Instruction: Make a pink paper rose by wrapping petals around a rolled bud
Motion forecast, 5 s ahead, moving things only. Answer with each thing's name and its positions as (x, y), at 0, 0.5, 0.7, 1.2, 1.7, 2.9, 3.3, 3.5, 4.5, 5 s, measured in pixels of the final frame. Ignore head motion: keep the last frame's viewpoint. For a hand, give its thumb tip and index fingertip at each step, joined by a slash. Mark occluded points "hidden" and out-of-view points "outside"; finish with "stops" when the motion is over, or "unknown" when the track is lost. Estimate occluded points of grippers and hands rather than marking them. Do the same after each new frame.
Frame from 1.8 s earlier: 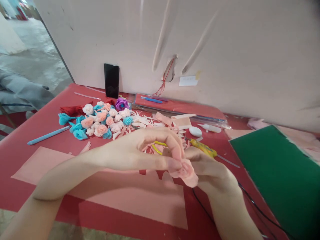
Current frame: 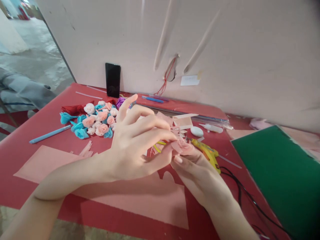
pink paper rose: (184, 148) (187, 155) (188, 159) (190, 165) (189, 165) (199, 155) (197, 154) (198, 154) (185, 150) (184, 154)
left hand: (172, 139)/(175, 142) (168, 136)/(173, 138) (170, 142)/(173, 155) (181, 157)/(179, 165) (175, 156)/(185, 165) (183, 150)/(177, 161) (193, 157)/(186, 165) (189, 155)/(182, 162) (187, 147)/(168, 145) (186, 143)/(168, 153)
right hand: (171, 154)/(169, 154) (177, 155)/(172, 164) (181, 149)/(175, 155) (190, 149)/(182, 149) (195, 149)/(180, 151) (177, 149)/(171, 165) (179, 152)/(171, 161) (179, 154)/(173, 161) (182, 158)/(192, 152) (182, 161)/(180, 159)

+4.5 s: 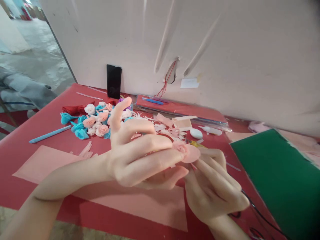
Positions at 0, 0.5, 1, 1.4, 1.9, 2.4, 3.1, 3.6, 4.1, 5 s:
pink paper rose: (185, 152) (185, 156) (185, 151) (176, 181) (171, 188) (189, 178) (190, 165) (191, 141) (191, 142) (190, 146)
left hand: (187, 148)/(169, 147) (186, 145)/(169, 155) (181, 156)/(191, 157) (177, 157)/(171, 170) (183, 176)/(181, 190) (187, 157)/(191, 179) (185, 150)/(191, 163) (179, 141)/(186, 131) (178, 145)/(182, 132) (185, 150)/(176, 152)
right hand: (182, 160)/(193, 154) (182, 163)/(181, 161) (182, 162)/(180, 155) (184, 173)/(174, 180) (178, 178)/(165, 186) (182, 164)/(180, 180) (187, 161)/(176, 169) (181, 147)/(179, 143) (180, 148)/(179, 144) (177, 156)/(174, 153)

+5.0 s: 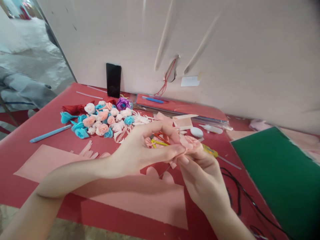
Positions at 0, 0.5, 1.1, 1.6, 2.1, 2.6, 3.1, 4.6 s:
pink paper rose: (190, 144) (186, 147) (185, 139) (189, 146) (190, 144) (188, 157) (189, 188) (176, 185)
left hand: (185, 148)/(176, 150) (186, 155)/(174, 149) (184, 146)/(176, 150) (196, 157)/(194, 166) (189, 152)/(190, 153) (181, 158)/(186, 169) (187, 174)/(179, 186) (170, 176)/(174, 186)
right hand: (177, 154)/(174, 152) (169, 158)/(165, 149) (174, 154)/(170, 152) (182, 161)/(177, 170) (179, 152)/(177, 152) (176, 159)/(170, 166) (183, 182)/(171, 184) (176, 178)/(170, 189)

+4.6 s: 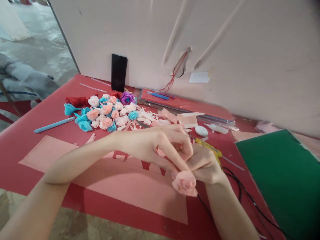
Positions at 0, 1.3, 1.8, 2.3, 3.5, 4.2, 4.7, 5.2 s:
pink paper rose: (185, 183) hidden hidden (156, 200) (204, 143) (210, 162) (207, 164) (208, 166)
pink paper petal: (134, 163) (134, 170) (134, 166) (140, 159) (198, 152) (213, 131) (208, 137) (223, 140)
left hand: (178, 173)/(183, 184) (139, 164)/(139, 166) (135, 163)/(139, 163) (139, 151)/(140, 152) (180, 130)/(188, 116) (194, 146)/(212, 149) (194, 155)/(209, 160) (198, 149)/(224, 148)

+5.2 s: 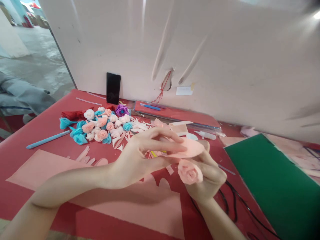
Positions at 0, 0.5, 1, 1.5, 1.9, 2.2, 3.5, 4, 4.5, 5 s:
pink paper rose: (190, 172) (189, 170) (188, 168) (187, 163) (184, 155) (184, 154) (184, 151) (185, 151) (182, 148) (179, 149)
pink paper petal: (187, 149) (195, 154) (191, 152) (184, 149) (182, 144) (182, 143) (183, 140) (182, 140) (178, 139) (174, 143)
left hand: (179, 157)/(196, 155) (178, 162)/(195, 168) (176, 165)/(183, 164) (175, 161)/(170, 170) (178, 158)/(174, 172) (178, 157)/(176, 172) (177, 155)/(176, 165) (176, 155)/(173, 166) (178, 153)/(183, 159) (177, 155)/(173, 166)

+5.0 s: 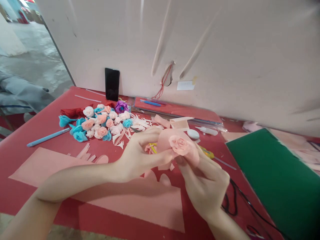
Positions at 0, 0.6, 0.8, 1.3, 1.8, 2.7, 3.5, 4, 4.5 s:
pink paper rose: (180, 145) (176, 156) (176, 157) (171, 148) (173, 150) (172, 158) (185, 151) (191, 151) (195, 160)
pink paper petal: (175, 139) (167, 152) (165, 151) (160, 152) (162, 156) (163, 152) (171, 152) (179, 144) (185, 149)
left hand: (178, 151)/(173, 161) (184, 172)/(187, 172) (186, 176)/(189, 178) (178, 159)/(176, 165) (183, 164)/(173, 172) (181, 177)/(189, 167) (187, 164)/(190, 159) (181, 152)/(185, 163) (181, 155)/(177, 161)
right hand: (177, 152)/(168, 161) (171, 167)/(175, 190) (170, 169)/(181, 195) (178, 170)/(169, 181) (166, 167)/(162, 179) (167, 174)/(161, 174) (176, 165)/(175, 176) (170, 158)/(171, 159) (173, 154)/(176, 175)

